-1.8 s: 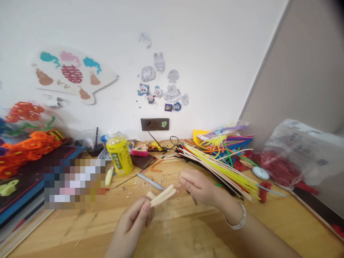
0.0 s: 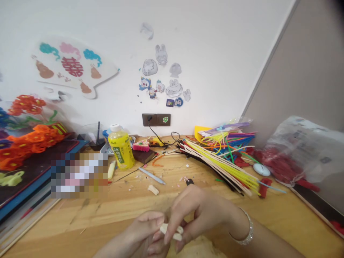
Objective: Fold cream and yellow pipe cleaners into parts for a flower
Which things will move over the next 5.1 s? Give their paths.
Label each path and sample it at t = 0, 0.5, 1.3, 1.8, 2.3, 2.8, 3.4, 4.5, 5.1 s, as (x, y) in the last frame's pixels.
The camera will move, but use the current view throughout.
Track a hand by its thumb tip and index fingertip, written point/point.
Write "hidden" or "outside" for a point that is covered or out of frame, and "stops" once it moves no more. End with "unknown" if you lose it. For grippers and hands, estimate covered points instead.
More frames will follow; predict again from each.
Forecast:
cream pipe cleaner: (171, 231) (172, 237) (169, 240) (170, 248) (170, 246) (168, 240) (166, 193) (167, 195) (163, 201)
left hand: (166, 218)/(160, 237) (167, 225)/(156, 245) (168, 229)/(154, 246) unknown
right hand: (172, 255)/(165, 247) outside/(180, 256) outside outside outside/(160, 254) (169, 251)/(165, 251) (161, 200)/(156, 199) (165, 193)/(167, 198) (165, 196)/(162, 194)

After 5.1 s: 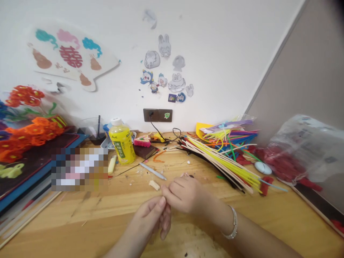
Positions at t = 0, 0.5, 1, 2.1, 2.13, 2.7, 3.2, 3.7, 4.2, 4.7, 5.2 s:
cream pipe cleaner: (164, 196) (163, 192) (165, 198) (163, 193) (163, 193) (164, 193) (163, 194) (160, 189) (158, 187) (156, 187) (161, 189)
left hand: (166, 197)/(168, 217) (169, 198)/(165, 213) (166, 200)/(168, 215) (159, 196)/(162, 206) (159, 196)/(162, 206) (157, 197)/(162, 204) (159, 196)/(161, 206) (158, 190)/(162, 198) (152, 191)/(161, 189) (150, 187)/(158, 188) (157, 191)/(162, 198)
right hand: (167, 192)/(163, 189) (165, 198)/(155, 187) (164, 202)/(165, 200) (165, 192)/(164, 196) (165, 192)/(165, 196) (163, 195)/(168, 200) (163, 193)/(167, 198) (161, 183)/(166, 187) (161, 140)/(161, 136) (161, 140)/(161, 136) (161, 190)/(163, 194)

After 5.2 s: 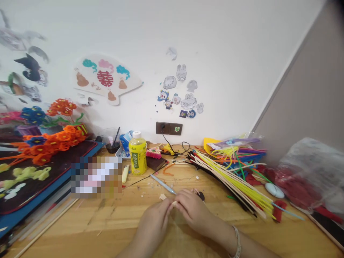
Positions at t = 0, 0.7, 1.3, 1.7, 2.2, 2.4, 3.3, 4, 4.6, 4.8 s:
cream pipe cleaner: (174, 204) (177, 197) (176, 204) stops
small folded cream pipe cleaner: (163, 197) (167, 202) (171, 205) (173, 204) stops
cream pipe cleaner: hidden hidden hidden hidden hidden hidden (179, 187) (182, 222) (178, 215) (178, 217)
left hand: (171, 205)/(174, 213) (168, 205)/(169, 199) (170, 211)/(174, 200) (170, 210)/(174, 199) (171, 208)/(173, 197) (171, 206)/(171, 195) (149, 177)/(152, 179) (185, 212)/(187, 224) (184, 209)/(183, 224) (183, 208)/(183, 226)
right hand: (175, 204)/(176, 208) (178, 199)/(179, 204) (176, 210)/(177, 211) (183, 198)/(184, 201) (220, 171)/(217, 173) (218, 166)/(217, 169) (209, 182)/(209, 189) (182, 219)/(179, 204) (185, 201)/(182, 205) (183, 205)/(181, 205)

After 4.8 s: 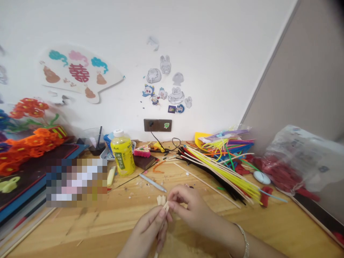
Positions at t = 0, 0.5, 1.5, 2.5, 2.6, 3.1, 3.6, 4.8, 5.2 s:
cream pipe cleaner: (163, 216) (167, 210) (169, 211) (167, 216) (167, 216) (177, 212) (187, 202) (191, 212) (192, 202)
left hand: (168, 207)/(170, 225) (169, 211)/(171, 227) (169, 211)/(173, 228) (169, 216)/(167, 238) (168, 215)/(166, 238) (168, 215)/(163, 238) (168, 215)/(164, 237) (164, 236)/(155, 238) (168, 224)/(165, 233)
right hand: (170, 203)/(167, 204) (169, 208)/(164, 204) (171, 207)/(165, 207) (171, 219)/(172, 224) (172, 222)/(174, 230) (184, 200)/(191, 212) (202, 183)/(210, 197) (213, 185)/(221, 201) (214, 177)/(225, 192)

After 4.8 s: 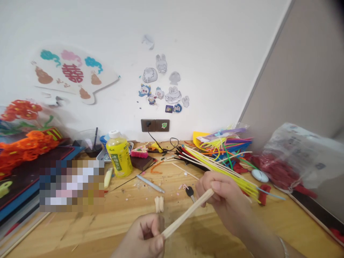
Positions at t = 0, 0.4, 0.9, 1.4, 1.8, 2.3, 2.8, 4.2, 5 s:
cream pipe cleaner: (188, 214) (188, 204) (187, 201) (175, 187) (179, 190) (181, 192) (178, 207) (164, 226) (165, 220)
left hand: (160, 240)/(151, 241) (164, 227)/(161, 236) (163, 222)/(160, 232) (162, 216)/(160, 225) (165, 219)/(162, 228) (167, 221)/(165, 232) (161, 206)/(157, 210) (161, 229)/(162, 235) (162, 224)/(164, 229)
right hand: (209, 186)/(218, 202) (210, 178)/(221, 192) (208, 174)/(216, 190) (199, 172)/(192, 173) (187, 175)/(180, 174) (196, 171)/(188, 175) (188, 186)/(180, 188) (164, 227)/(167, 232) (165, 221)/(167, 227)

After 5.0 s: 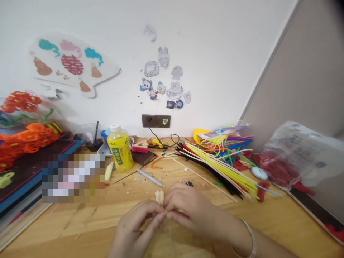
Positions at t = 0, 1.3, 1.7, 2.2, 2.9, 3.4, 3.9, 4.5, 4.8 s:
cream pipe cleaner: (165, 212) (164, 207) (163, 208) (162, 205) (163, 205) (164, 207) (168, 204) (166, 203) (166, 207)
left hand: (162, 216)/(165, 221) (166, 210)/(165, 225) (162, 210)/(165, 213) (162, 206)/(164, 206) (160, 209)/(164, 210) (160, 210)/(162, 218) (154, 208)/(160, 214) (157, 205)/(159, 219) (157, 208)/(160, 220)
right hand: (166, 213)/(168, 219) (168, 211)/(173, 218) (166, 210)/(168, 216) (167, 205)/(167, 214) (168, 202)/(167, 210) (167, 207)/(170, 218) (173, 202)/(177, 210) (170, 202)/(166, 197) (166, 209)/(172, 208)

